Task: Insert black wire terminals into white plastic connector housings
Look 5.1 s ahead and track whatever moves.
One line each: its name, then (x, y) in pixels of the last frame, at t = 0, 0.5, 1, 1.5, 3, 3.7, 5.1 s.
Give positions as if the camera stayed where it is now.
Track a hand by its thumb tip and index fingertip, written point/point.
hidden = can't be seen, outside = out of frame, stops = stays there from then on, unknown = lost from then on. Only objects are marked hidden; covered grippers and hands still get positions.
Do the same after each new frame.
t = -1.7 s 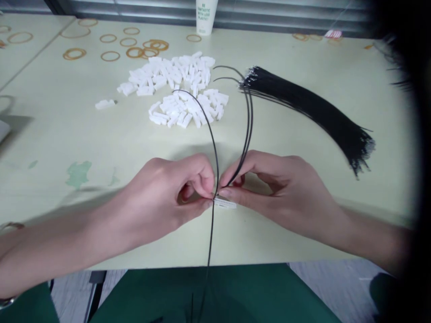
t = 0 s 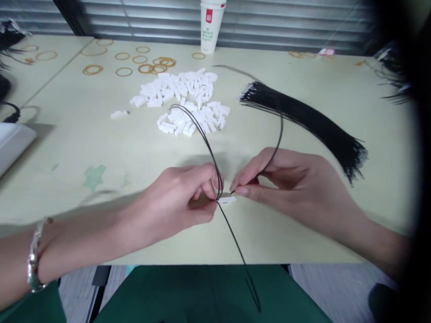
thin black wire: (203, 136) (189, 142) (188, 142) (188, 140) (192, 139) stops
thin black wire: (281, 112) (320, 196) (317, 212) (318, 214) (319, 209) (320, 219) (212, 235)
left hand: (209, 202)/(215, 200) (207, 203)/(215, 198) (207, 201)/(217, 198) (208, 203)/(219, 200) (208, 203)/(219, 198) (206, 203)/(218, 199) (205, 193)/(220, 198)
right hand: (236, 195)/(239, 185) (234, 199)/(233, 201) (235, 201)/(233, 202) (230, 200)/(228, 203) (222, 195)/(229, 202) (225, 199)/(227, 202) (349, 161)/(355, 162)

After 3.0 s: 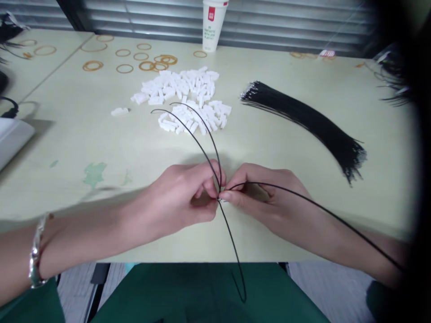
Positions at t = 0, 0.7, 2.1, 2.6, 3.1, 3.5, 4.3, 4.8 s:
thin black wire: (320, 207) (320, 217) (213, 233) (227, 247) (216, 238) (223, 242) stops
thin black wire: hidden hidden hidden (286, 110) (246, 121) (254, 129) (254, 130) (317, 128)
thin black wire: hidden hidden hidden (288, 115) (266, 125) (283, 146) (281, 149) (321, 124)
left hand: (209, 201)/(221, 197) (207, 202)/(219, 197) (206, 192)/(221, 196) (210, 193)/(218, 199) (210, 195)/(222, 198) (208, 196)/(214, 189) stops
right hand: (224, 193)/(230, 200) (227, 197)/(228, 200) (348, 161)/(354, 163) (352, 140)/(327, 142) (236, 187)/(239, 181) (227, 192)/(227, 185) (227, 186)/(224, 181) (233, 186)/(229, 176)

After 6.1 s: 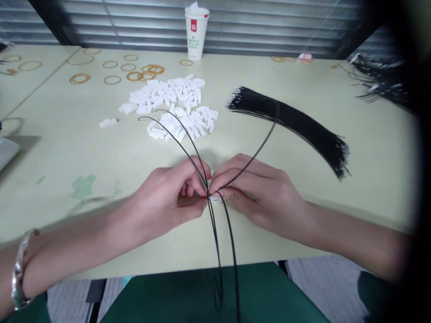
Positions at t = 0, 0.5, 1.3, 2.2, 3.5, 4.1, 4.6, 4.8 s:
thin black wire: (181, 145) (186, 142) (189, 145) (176, 154) (172, 162) (173, 162) (172, 158) (173, 153)
thin black wire: (218, 247) (214, 247) (212, 250) (230, 245) (235, 251) (236, 251) (239, 246) (235, 244)
thin black wire: (234, 251) (224, 255) (220, 259) (240, 254) (231, 265) (229, 265) (234, 263) (206, 264)
thin black wire: (264, 142) (268, 183) (276, 265) (298, 180) (296, 201) (298, 209) (296, 218) (299, 236)
left hand: (200, 201)/(205, 192) (199, 200)/(202, 193) (198, 200)/(204, 189) (198, 200)/(210, 201) (200, 200)/(202, 206) (200, 199)/(204, 206) (200, 200)/(207, 203) (200, 202)/(206, 202)
right hand: (221, 192)/(214, 197) (226, 192)/(217, 195) (217, 192)/(212, 193) (220, 193)/(222, 197) (223, 194)/(224, 200) (224, 200)/(225, 204) (224, 201)/(220, 205) (221, 198)/(215, 203)

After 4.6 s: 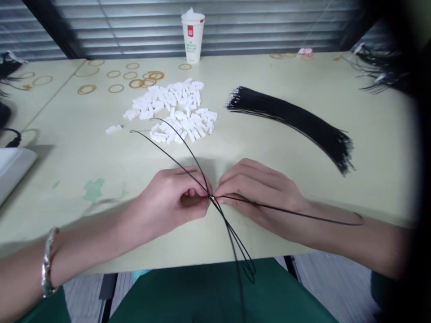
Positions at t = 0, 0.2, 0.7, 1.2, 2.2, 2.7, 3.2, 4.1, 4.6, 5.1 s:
white connector housing with black wires: (212, 197) (213, 200) (213, 198) (216, 199) (206, 175) (175, 136) (186, 143) (208, 189) stops
thin black wire: (174, 160) (174, 155) (165, 160) hidden hidden hidden hidden hidden hidden hidden
thin black wire: (240, 242) (236, 240) (225, 247) hidden hidden hidden hidden hidden hidden hidden
thin black wire: (236, 258) (209, 260) (237, 253) (277, 235) hidden hidden hidden hidden hidden hidden
thin black wire: (293, 213) (296, 230) (286, 202) (303, 186) hidden hidden hidden hidden hidden hidden
thin black wire: hidden hidden hidden hidden hidden hidden (311, 73) (285, 141) (290, 177) (287, 181)
left hand: (202, 199)/(208, 202) (202, 201)/(207, 201) (208, 205)/(208, 187) (202, 205)/(206, 204) (203, 185)/(208, 188) (172, 146)/(168, 141) (188, 152)/(184, 152) (196, 195)/(205, 196) (197, 195)/(209, 194) (195, 195)/(210, 193)
right hand: (224, 199)/(221, 202) (221, 196)/(216, 202) (216, 213)/(205, 195) (219, 192)/(227, 193) (216, 81)/(193, 112) (314, 143)/(327, 145) (368, 88)/(348, 107) (222, 167)/(212, 182) (226, 178)/(221, 187) (227, 178)/(217, 188)

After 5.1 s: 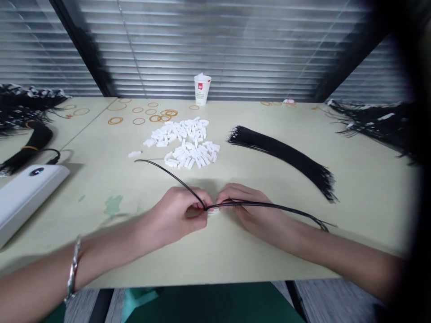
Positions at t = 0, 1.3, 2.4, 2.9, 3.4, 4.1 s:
thin black wire: (279, 207) (290, 162) (246, 177) (245, 177) (242, 177) (241, 175)
right hand: (229, 202)/(221, 211) (223, 210)/(220, 216) (217, 209)/(221, 216) (217, 209)/(221, 215) (214, 208)/(216, 213) (220, 206)/(215, 209)

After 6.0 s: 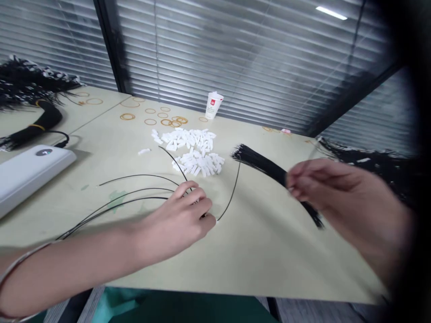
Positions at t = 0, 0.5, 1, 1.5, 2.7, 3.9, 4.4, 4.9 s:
thin black wire: (234, 187) (232, 178) (234, 180) (230, 179) (230, 178) (231, 183) (233, 185) (227, 175)
thin black wire: (317, 148) (274, 114) (293, 186) (254, 182) (197, 176) (206, 178) (206, 176) (201, 169)
left hand: (196, 213)/(202, 223) (199, 216)/(202, 224) (201, 216)/(203, 222) (201, 216)/(201, 224) (210, 217)/(203, 223) (203, 215)/(204, 223) stops
right hand: (279, 189)/(277, 186) (223, 208)/(221, 209) (222, 211)/(221, 214) (225, 214)/(221, 216) (224, 217)/(220, 209) unknown

